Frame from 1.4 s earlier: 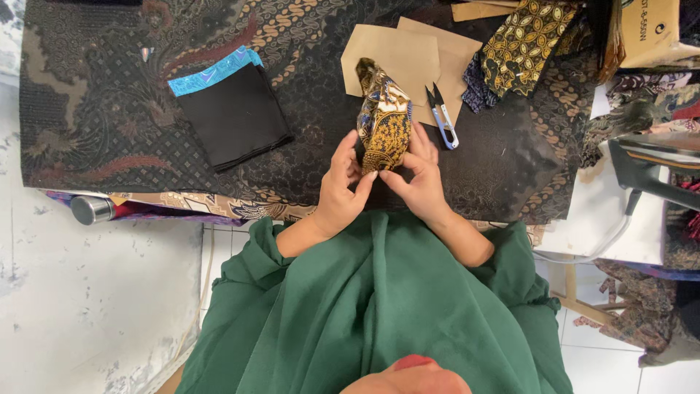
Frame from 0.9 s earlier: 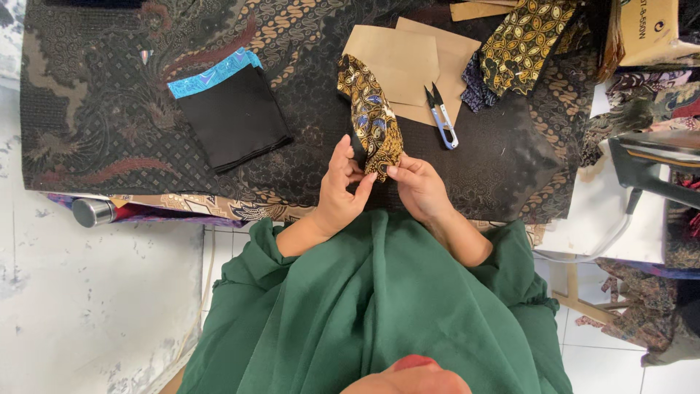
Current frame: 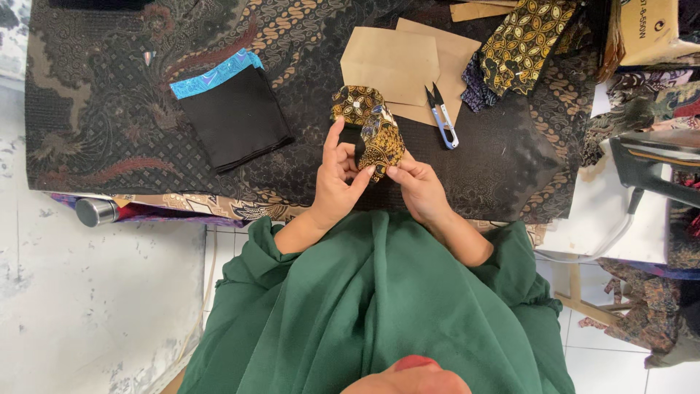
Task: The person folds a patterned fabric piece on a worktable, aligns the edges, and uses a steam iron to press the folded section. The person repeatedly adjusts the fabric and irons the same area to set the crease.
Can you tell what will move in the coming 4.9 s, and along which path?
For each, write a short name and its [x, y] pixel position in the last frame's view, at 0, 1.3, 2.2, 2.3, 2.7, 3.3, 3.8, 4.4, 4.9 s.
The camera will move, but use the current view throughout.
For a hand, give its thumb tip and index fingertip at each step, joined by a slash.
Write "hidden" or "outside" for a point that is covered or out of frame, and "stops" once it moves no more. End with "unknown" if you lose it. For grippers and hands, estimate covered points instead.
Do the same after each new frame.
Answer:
gold and black batik fabric piece: [373, 128] [383, 137] [374, 140] [376, 135] [368, 143] [368, 140] [383, 127] [380, 127] [378, 129]
left hand: [372, 169]/[340, 118] [378, 169]/[386, 159] [372, 167]/[380, 167] [371, 166]/[381, 165] [370, 170]/[379, 167] [368, 168]/[378, 165] [372, 166]/[369, 170] [368, 167]/[353, 144] [382, 179]/[363, 136]
right hand: [391, 171]/[379, 161] [381, 183]/[378, 170] [388, 179]/[378, 169] [387, 176]/[376, 168] [386, 181]/[372, 167] [386, 180]/[371, 169] [391, 169]/[384, 161] [396, 167]/[397, 175] [394, 167]/[394, 175]

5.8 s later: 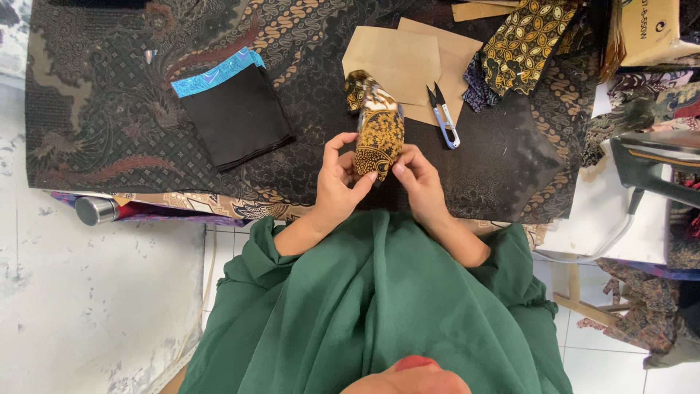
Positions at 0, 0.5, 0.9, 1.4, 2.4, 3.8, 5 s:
gold and black batik fabric piece: [378, 127] [377, 124] [378, 124] [379, 124] [390, 138] [391, 193] [392, 194]
left hand: [374, 174]/[356, 138] [376, 173]/[357, 132] [376, 174]/[359, 131] [375, 171]/[358, 133] [365, 171]/[379, 157] [378, 147]/[387, 140] [385, 160]/[380, 151]
right hand: [395, 166]/[397, 171] [390, 173]/[392, 177] [388, 174]/[391, 177] [394, 171]/[388, 167] [397, 170]/[390, 172] [395, 157]/[397, 156] [400, 154]/[399, 153]

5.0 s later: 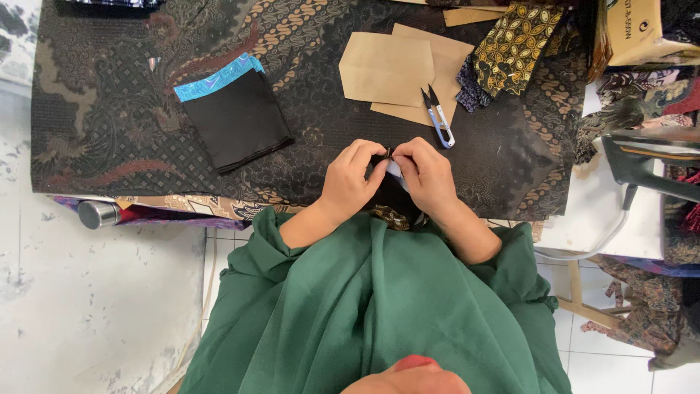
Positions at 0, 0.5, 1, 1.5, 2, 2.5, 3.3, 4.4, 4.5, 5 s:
blue and white thread snips: [439, 117] [439, 117] [434, 112] [407, 160] [399, 158] [399, 161] [406, 169] stops
left hand: [384, 162]/[380, 153] [383, 161]/[383, 148] [378, 154]/[377, 152] [372, 147]/[370, 146] [374, 153]/[373, 151] [373, 158]/[375, 158] [391, 169]/[389, 156] [380, 167]/[390, 149] stops
right hand: [399, 156]/[399, 154] [400, 153]/[402, 153] [429, 126]/[439, 109] [411, 170]/[413, 149] [403, 164]/[406, 149] [404, 166]/[407, 155] [401, 166]/[402, 157] [413, 172]/[425, 156] stops

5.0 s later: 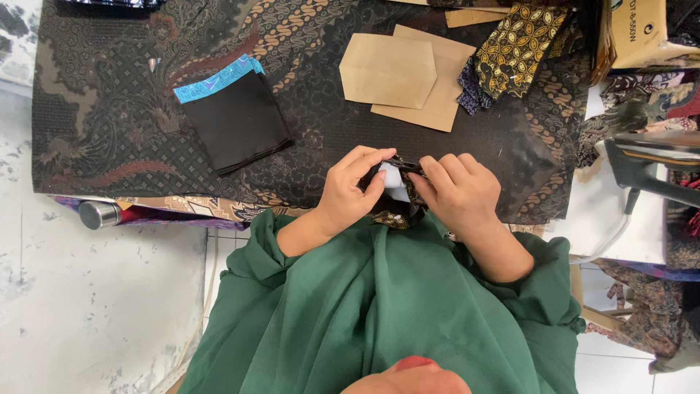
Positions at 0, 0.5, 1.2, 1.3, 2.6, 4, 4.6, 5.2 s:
gold and black batik fabric piece: [396, 197] [395, 200] [397, 203] [398, 203] [397, 206] [398, 128] [362, 138] [375, 140]
blue and white thread snips: [410, 166] [410, 169] [413, 174] [414, 176] [389, 189] [472, 126] stops
left hand: [381, 173]/[391, 149] [384, 174]/[396, 155] [392, 178]/[396, 169] [392, 179]/[395, 171] [391, 184]/[381, 132] [372, 195]/[368, 177] [377, 165]/[379, 154] [357, 157]/[378, 144]
right hand: [414, 174]/[423, 162] [406, 177]/[417, 166] [410, 177]/[424, 168] [412, 176]/[426, 167] [406, 179]/[403, 172] [411, 168]/[411, 161] [390, 169]/[392, 166] [389, 175]/[391, 176]

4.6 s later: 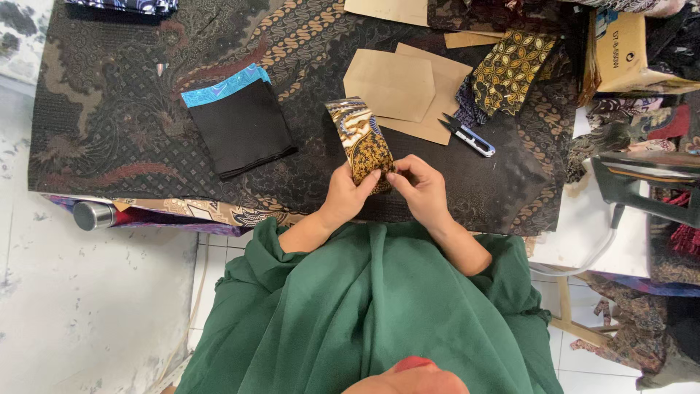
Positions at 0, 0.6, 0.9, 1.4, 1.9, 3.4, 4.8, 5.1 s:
gold and black batik fabric piece: [363, 144] [376, 147] [364, 159] [363, 165] [371, 152] [377, 138] [380, 140] [373, 140]
left hand: [377, 171]/[379, 160] [358, 162]/[379, 151] [371, 176]/[376, 160] [369, 174]/[377, 163] [362, 177]/[370, 164] [380, 192]/[385, 160] [373, 184]/[382, 159] [376, 183]/[385, 157]
right hand: [390, 176]/[391, 172] [389, 181]/[391, 181] [384, 186]/[392, 188] [380, 196]/[385, 191] [386, 177]/[393, 182] [394, 173]/[384, 174] [383, 191]/[378, 180] [391, 181]/[378, 179]

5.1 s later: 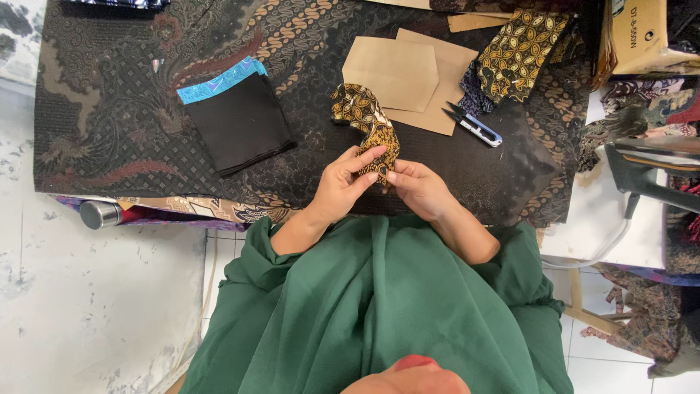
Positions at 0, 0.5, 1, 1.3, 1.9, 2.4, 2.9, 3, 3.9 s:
gold and black batik fabric piece: [372, 131] [372, 131] [374, 143] [371, 141] [367, 144] [365, 149] [360, 138] [356, 137] [353, 144]
left hand: [375, 176]/[384, 149] [377, 177]/[380, 143] [367, 162]/[378, 155] [370, 164]/[380, 157] [370, 169]/[376, 156] [389, 180]/[390, 163] [379, 166]/[382, 153] stops
right hand: [392, 173]/[378, 172] [392, 171]/[381, 165] [386, 187]/[391, 184] [399, 172]/[401, 177] [400, 174]/[403, 182] [405, 162]/[407, 170] [414, 157]/[409, 161] [407, 170]/[408, 166] [411, 164]/[408, 154]

